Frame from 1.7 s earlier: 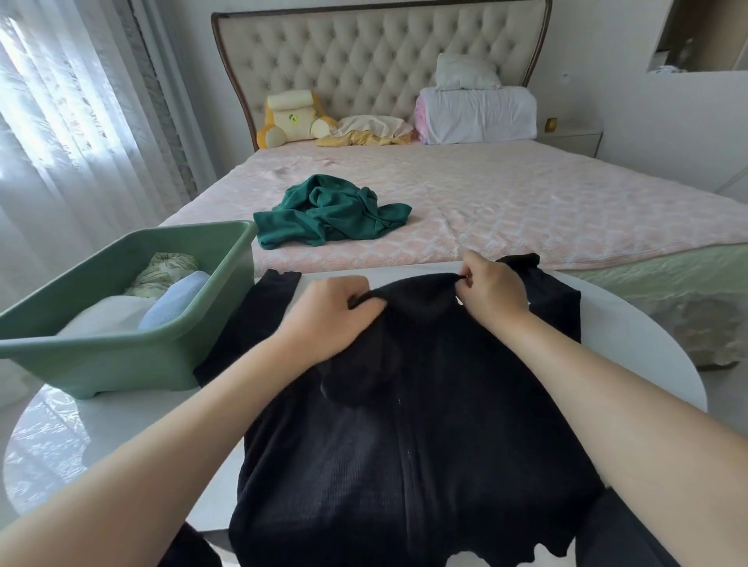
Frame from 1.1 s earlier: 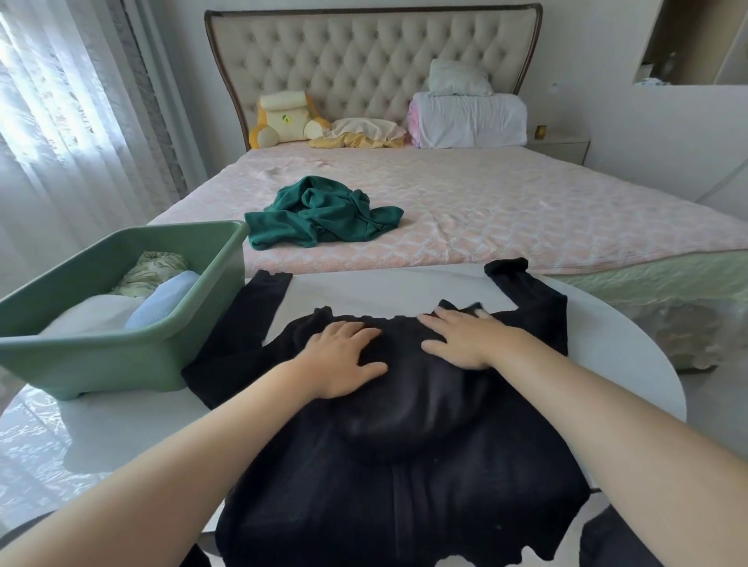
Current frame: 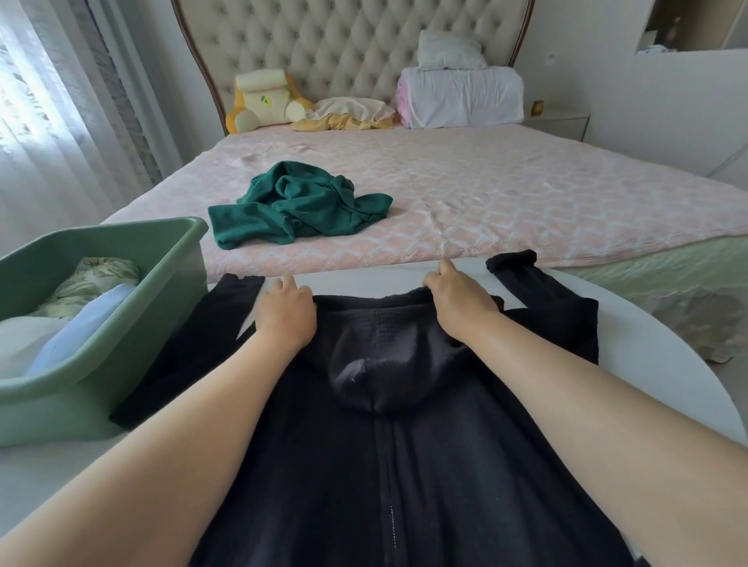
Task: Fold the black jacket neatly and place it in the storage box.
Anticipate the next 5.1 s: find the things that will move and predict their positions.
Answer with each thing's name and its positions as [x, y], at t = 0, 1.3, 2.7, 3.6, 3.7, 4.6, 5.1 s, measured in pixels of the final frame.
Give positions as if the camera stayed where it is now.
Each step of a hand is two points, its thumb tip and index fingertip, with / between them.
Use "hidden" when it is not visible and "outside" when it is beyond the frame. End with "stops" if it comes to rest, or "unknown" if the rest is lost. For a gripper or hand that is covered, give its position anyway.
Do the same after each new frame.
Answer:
black zip-up jacket: [386, 423] [394, 459] [333, 454] [386, 454] [387, 456] [396, 451] [393, 456]
left hand: [309, 300]/[298, 294] [395, 412]/[376, 438] [122, 325]/[142, 290] [234, 290]/[249, 288] [274, 302]/[298, 303] [279, 381]/[314, 371] [260, 307]/[273, 320]
right hand: [453, 297]/[437, 289] [445, 387]/[424, 393] [163, 387]/[169, 380] [312, 347]/[303, 308] [321, 318]/[318, 257] [431, 342]/[411, 317] [357, 389]/[336, 347]

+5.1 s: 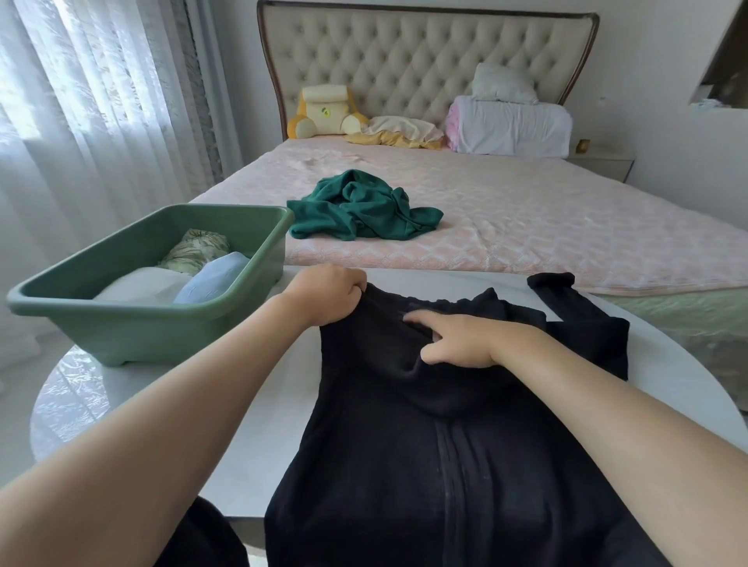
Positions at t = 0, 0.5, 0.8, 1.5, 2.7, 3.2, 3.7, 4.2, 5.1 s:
left hand: [349, 282]/[356, 295] [302, 325]/[315, 305] [298, 328]/[318, 297] [337, 301]/[347, 286] [361, 382]/[403, 318] [366, 356]/[424, 327] [337, 334]/[377, 315] [417, 328]/[421, 337] [473, 342]/[472, 328]
right hand: [423, 356]/[403, 324] [399, 330]/[381, 318] [338, 328]/[338, 332] [391, 318]/[379, 322] [501, 357]/[494, 362] [487, 334]/[456, 317] [499, 358]/[472, 348] [490, 345]/[498, 366] [533, 359]/[529, 350]

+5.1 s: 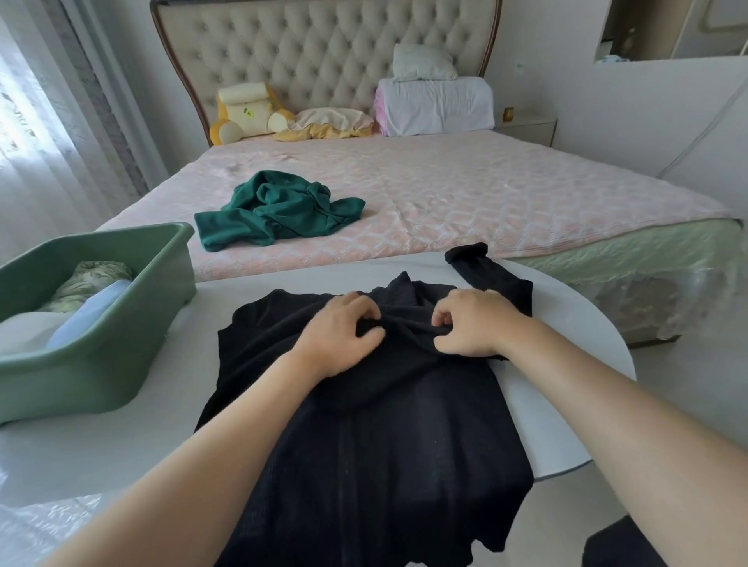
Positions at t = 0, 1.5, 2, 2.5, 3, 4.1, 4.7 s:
black zip-up jacket: [365, 407] [352, 413] [345, 417] [357, 415] [362, 411] [356, 413] [358, 405]
left hand: [377, 329]/[377, 316] [272, 366]/[260, 352] [250, 370]/[241, 396] [308, 351]/[292, 322] [457, 358]/[457, 327] [405, 338]/[401, 306] [475, 334]/[474, 301]
right hand: [437, 336]/[433, 327] [308, 367]/[303, 354] [299, 358]/[293, 371] [335, 355]/[332, 328] [468, 344]/[469, 329] [408, 346]/[404, 321] [520, 350]/[485, 320]

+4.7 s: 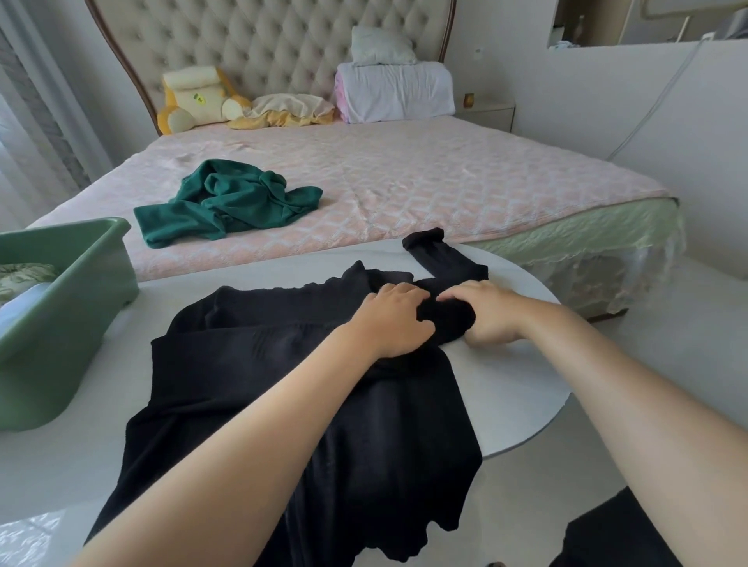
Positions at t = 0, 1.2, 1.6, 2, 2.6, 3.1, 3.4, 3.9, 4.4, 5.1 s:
left hand: [427, 320]/[426, 287] [362, 262]/[339, 242] [337, 296]/[336, 286] [281, 321]/[275, 306] [298, 273]/[308, 268] [221, 316]/[222, 269] [226, 308]/[244, 283] [127, 365]/[145, 379] [202, 336]/[215, 315] [215, 334]/[270, 313]
right hand: [473, 333]/[440, 305] [379, 330]/[357, 345] [399, 298]/[376, 271] [369, 284]/[355, 258] [357, 270]/[343, 242] [294, 317]/[280, 303] [270, 344]/[254, 319] [276, 356]/[248, 341] [297, 327]/[294, 308] [391, 314]/[329, 297]

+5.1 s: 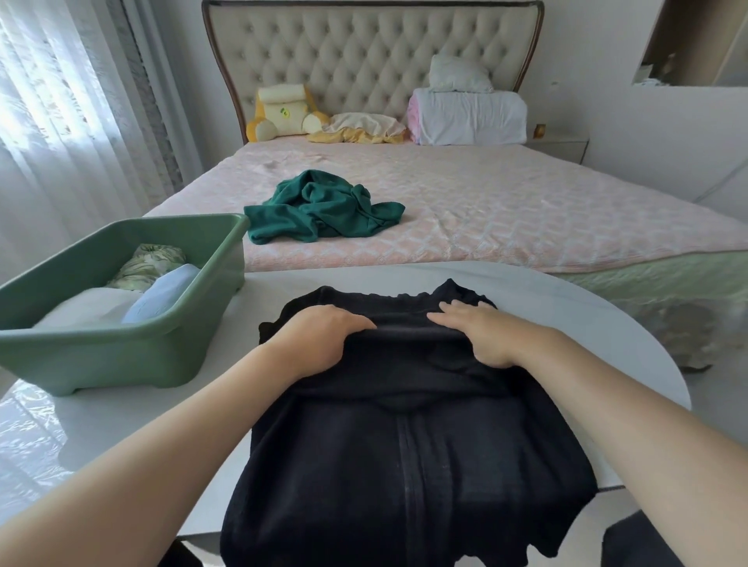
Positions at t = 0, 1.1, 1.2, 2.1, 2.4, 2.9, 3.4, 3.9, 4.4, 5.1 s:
left hand: [333, 328]/[378, 316] [263, 333]/[276, 344] [269, 326]/[280, 334] [226, 302]/[248, 313] [218, 322]/[224, 326] [252, 364]/[257, 348] [313, 290]/[309, 312] [344, 377]/[347, 327] [297, 341]/[331, 330] [301, 315]/[316, 308]
right hand: [491, 333]/[429, 308] [421, 314]/[393, 291] [384, 327]/[358, 303] [369, 358]/[321, 334] [373, 361]/[322, 333] [354, 354]/[319, 332] [347, 335]/[327, 316] [368, 329]/[370, 298] [350, 326]/[347, 294] [351, 342]/[340, 304]

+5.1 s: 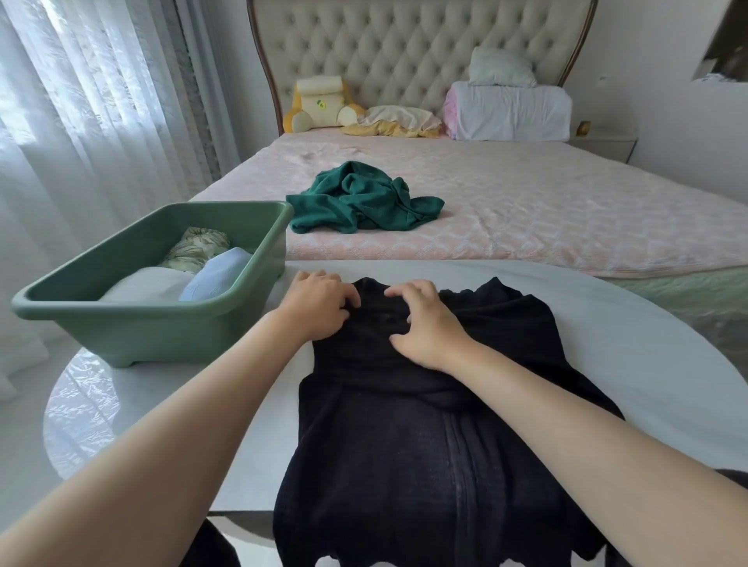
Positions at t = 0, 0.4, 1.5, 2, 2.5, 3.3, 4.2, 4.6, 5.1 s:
black zip-up jacket: [444, 407] [444, 408] [437, 375] [441, 372] [439, 367] [463, 363] [475, 374] [480, 378] [510, 385]
left hand: [346, 305]/[360, 298] [376, 351]/[379, 318] [383, 289]/[379, 275] [323, 299]/[312, 292] [343, 257]/[338, 265] [393, 267]/[411, 257] [432, 307]/[426, 273] [429, 392]/[397, 385] [475, 404]/[462, 396]
right hand: [396, 335]/[386, 295] [398, 346]/[398, 319] [434, 296]/[440, 281] [388, 312]/[374, 289] [384, 315]/[375, 290] [451, 291]/[422, 282] [449, 301]/[447, 278] [457, 365]/[407, 350] [497, 364]/[468, 373]

